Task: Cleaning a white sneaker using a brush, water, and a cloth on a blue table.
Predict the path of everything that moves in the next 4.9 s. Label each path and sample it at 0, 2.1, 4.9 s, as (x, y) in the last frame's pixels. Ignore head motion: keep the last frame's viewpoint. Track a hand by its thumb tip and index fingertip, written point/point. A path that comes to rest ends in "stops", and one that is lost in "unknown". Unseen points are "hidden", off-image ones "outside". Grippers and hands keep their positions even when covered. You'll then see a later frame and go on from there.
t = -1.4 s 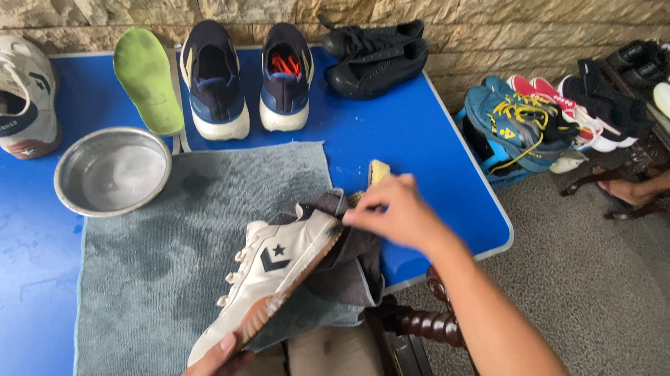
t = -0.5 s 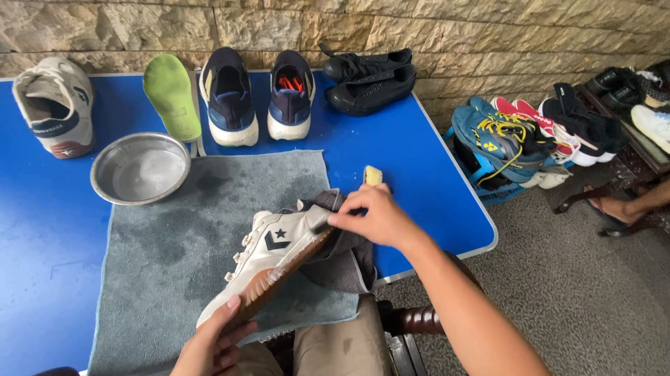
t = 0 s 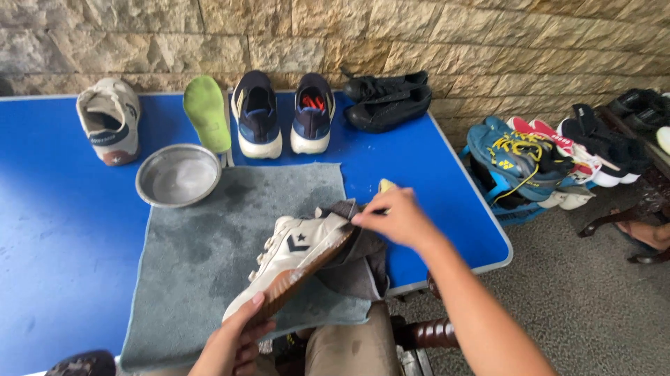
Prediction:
white sneaker with black star logo: (291, 261) hidden (293, 283)
small black toothbrush: (366, 216) (368, 205) (338, 241)
right hand: (353, 224)/(357, 221) (361, 207)/(367, 212) (325, 250)/(336, 241)

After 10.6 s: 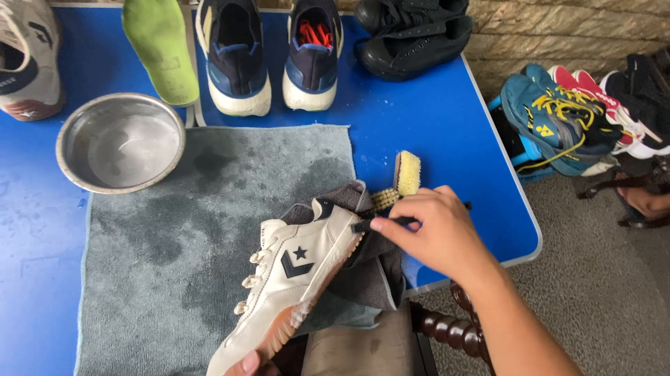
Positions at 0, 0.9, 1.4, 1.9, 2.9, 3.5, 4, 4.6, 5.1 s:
small black toothbrush: (398, 220) (367, 252) (377, 235) (349, 284) (365, 255) (366, 257) (370, 242) (395, 223) (398, 223)
right hand: (377, 219)/(392, 235) (343, 265)/(358, 258) (356, 249)/(367, 249) (318, 319)/(336, 312) (346, 269)/(354, 272) (350, 265)/(360, 276) (348, 249)/(357, 267) (359, 226)/(385, 259) (369, 223)/(384, 253)

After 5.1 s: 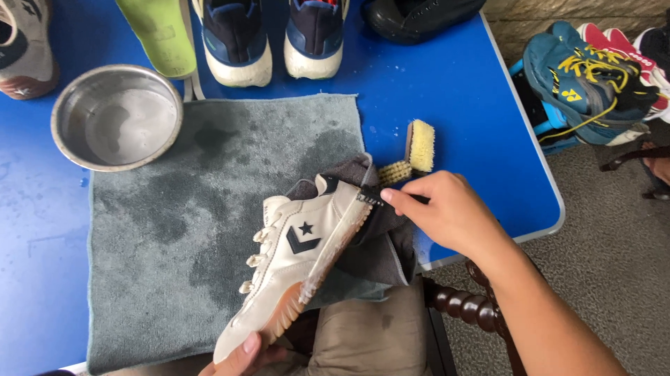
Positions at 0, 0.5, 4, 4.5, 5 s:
white sneaker with black star logo: (291, 264) (286, 267) hidden hidden (302, 274)
small black toothbrush: (412, 198) (411, 201) (371, 257) (357, 279) (366, 266)
right hand: (380, 199)/(397, 230) (384, 195)/(423, 222) (345, 285)/(356, 276) (335, 314)/(349, 299) (338, 297)/(355, 284)

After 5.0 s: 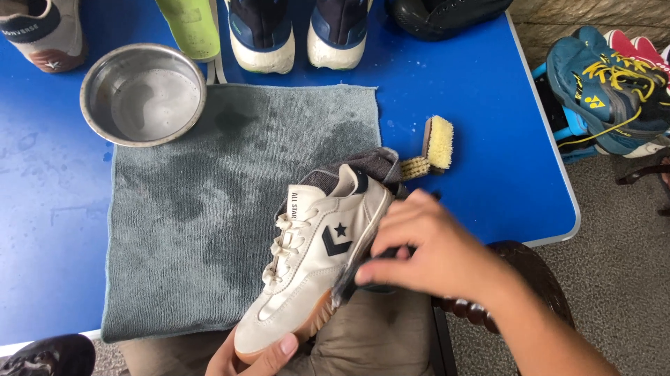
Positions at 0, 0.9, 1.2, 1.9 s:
small black toothbrush: (385, 255) (394, 251) (385, 264) (399, 245)
left hand: (293, 341)/(272, 309) (296, 330)/(284, 301) (291, 333)/(282, 304) (283, 325)/(279, 301)
right hand: (356, 282)/(372, 272) (363, 265)/(419, 261) (344, 292)/(395, 287) (362, 296)/(391, 288)

